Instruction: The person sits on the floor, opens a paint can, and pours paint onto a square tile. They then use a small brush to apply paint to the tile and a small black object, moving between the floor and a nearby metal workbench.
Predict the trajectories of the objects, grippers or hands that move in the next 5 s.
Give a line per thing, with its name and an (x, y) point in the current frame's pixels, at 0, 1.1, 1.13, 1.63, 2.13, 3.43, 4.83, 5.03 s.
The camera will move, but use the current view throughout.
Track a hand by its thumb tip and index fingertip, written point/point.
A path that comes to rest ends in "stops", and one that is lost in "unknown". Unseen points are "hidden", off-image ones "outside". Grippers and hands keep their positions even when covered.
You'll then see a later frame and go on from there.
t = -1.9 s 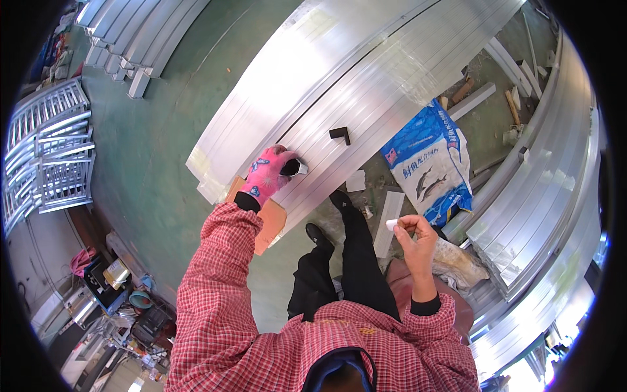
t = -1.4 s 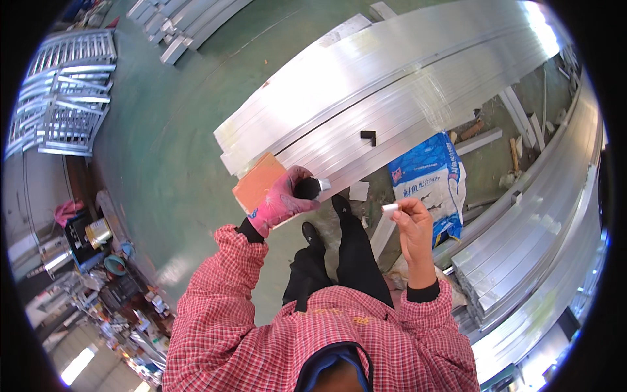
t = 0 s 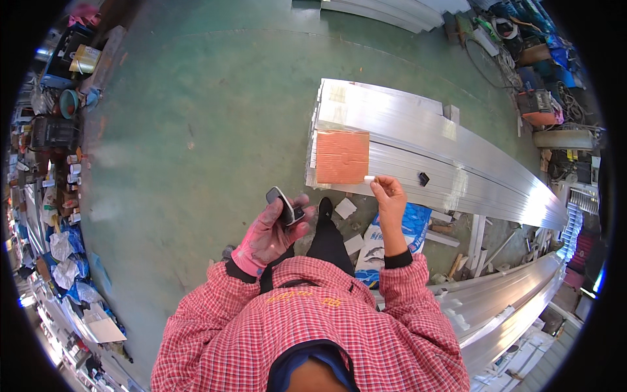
black and silver angle bracket: (283, 206) (291, 207) (292, 208) (309, 218) (322, 231) (326, 231) (331, 237) (332, 239)
small white applicator brush: (369, 179) (357, 167) (359, 167) (396, 171) (359, 237) (360, 242) (367, 240) (366, 238)
left hand: (273, 201)/(292, 201) (278, 203)/(295, 200) (279, 203)/(296, 200) (301, 205)/(309, 220) (303, 215)/(327, 225) (310, 227)/(328, 217) (317, 238)/(334, 223) (319, 239)/(336, 225)
right hand: (371, 184)/(374, 178) (360, 169)/(362, 165) (361, 169)/(364, 165) (401, 178)/(408, 167) (372, 237)/(377, 242) (374, 241)/(377, 244) (378, 239)/(384, 243) (377, 237)/(384, 239)

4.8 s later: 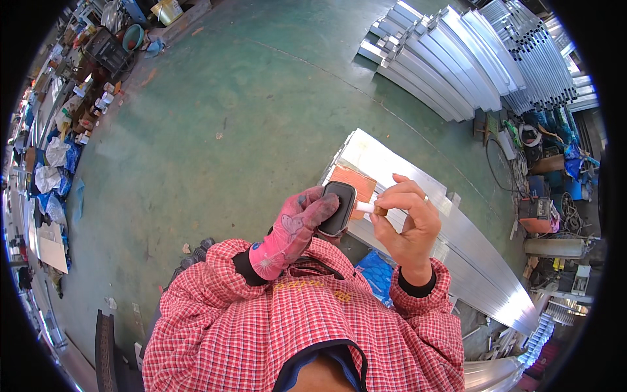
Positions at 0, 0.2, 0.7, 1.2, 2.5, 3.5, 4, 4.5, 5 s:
black and silver angle bracket: (337, 208) (338, 208) (339, 210) (340, 211) (339, 211) (310, 208) (307, 203) (314, 204) (327, 211)
small white applicator brush: (366, 207) (366, 205) (369, 202) (371, 202) (367, 214) (374, 195) (352, 203) (353, 201) (383, 189)
left hand: (331, 196)/(342, 201) (333, 196)/(343, 203) (335, 199)/(345, 204) (336, 201)/(345, 204) (334, 200)/(344, 203) (306, 197)/(310, 207) (309, 207)/(306, 208) (317, 205)/(310, 210) (325, 197)/(325, 211)
right hand: (373, 213)/(379, 207) (373, 212)/(380, 204) (375, 210)/(384, 203) (378, 208)/(386, 200) (375, 222)/(382, 214) (374, 197)/(378, 194) (352, 205)/(355, 203) (354, 202)/(356, 200) (383, 194)/(386, 188)

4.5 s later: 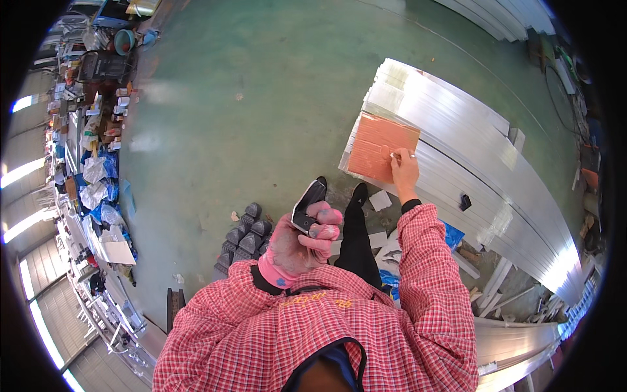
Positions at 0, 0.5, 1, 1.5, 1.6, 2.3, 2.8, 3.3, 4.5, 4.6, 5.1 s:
black and silver angle bracket: (308, 207) (313, 230) (303, 253) (282, 257) (280, 258) (280, 266) (282, 274) (287, 283) (282, 293) stops
small white applicator brush: (393, 155) (422, 154) (328, 261) (265, 268) (271, 265) (285, 267) (290, 280) (289, 297) (299, 316) (306, 317) (307, 321)
left hand: (312, 207)/(303, 217) (309, 210)/(311, 231) (307, 233)/(307, 258) (281, 229)/(289, 255) (279, 228)/(287, 257) (274, 234)/(284, 268) (275, 245)/(291, 274) (274, 250)/(292, 288) (260, 279)/(299, 286) (260, 280)/(298, 288) (261, 279)/(293, 289)
right hand: (394, 157)/(396, 154) (423, 161)/(427, 153) (351, 263)/(344, 275) (290, 272)/(272, 282) (295, 268)/(277, 278) (313, 271)/(293, 285) (318, 284)/(299, 301) (318, 297)/(300, 316) (331, 314)/(306, 337) (336, 317)/(314, 340) (337, 319)/(313, 344)

